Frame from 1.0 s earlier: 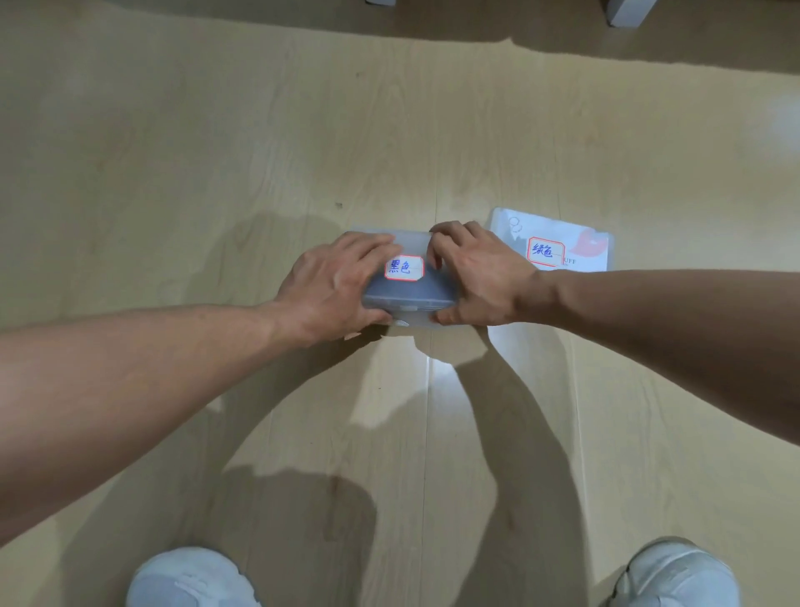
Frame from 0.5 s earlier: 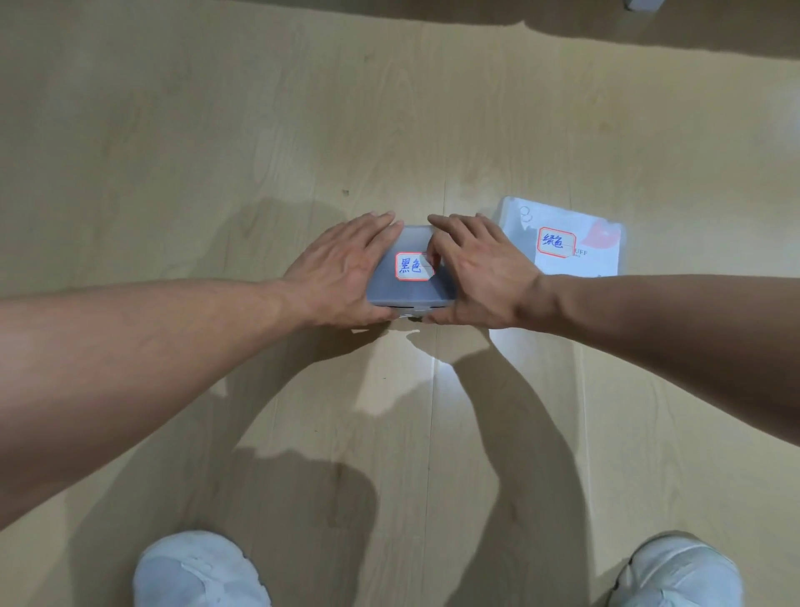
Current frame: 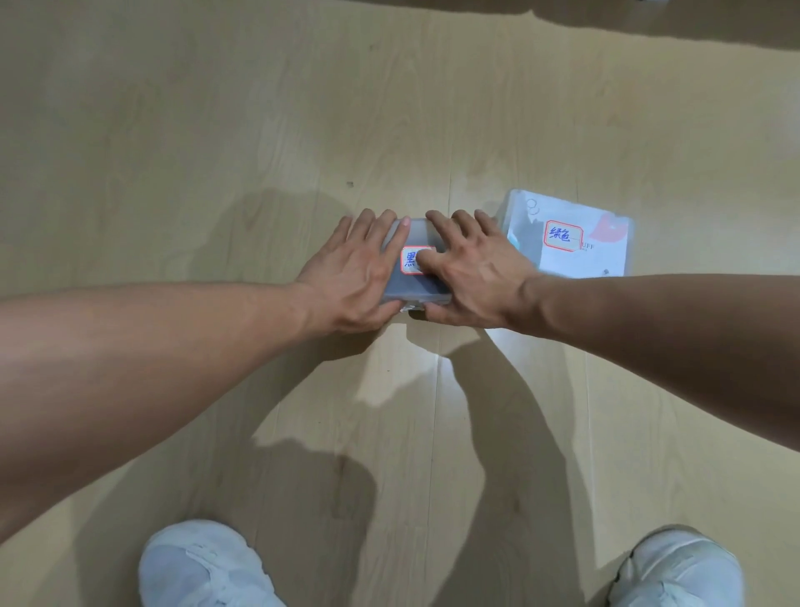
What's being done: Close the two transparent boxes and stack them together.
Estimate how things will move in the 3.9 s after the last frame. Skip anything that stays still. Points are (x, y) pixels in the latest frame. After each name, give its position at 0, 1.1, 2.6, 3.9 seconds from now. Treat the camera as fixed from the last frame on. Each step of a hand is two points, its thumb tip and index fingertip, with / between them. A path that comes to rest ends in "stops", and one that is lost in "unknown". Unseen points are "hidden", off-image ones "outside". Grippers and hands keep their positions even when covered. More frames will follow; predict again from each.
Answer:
transparent box with dark contents: (412, 263) (418, 264) (422, 261) (420, 238)
transparent box with white and pink packet inside: (565, 238) (565, 238) (565, 238) (545, 244)
left hand: (405, 296)/(397, 219) (411, 294)/(401, 215) (410, 300)/(405, 216) (433, 275)/(429, 180)
right hand: (421, 307)/(436, 269) (470, 304)/(441, 252) (434, 311)/(447, 290) (523, 289)/(532, 229)

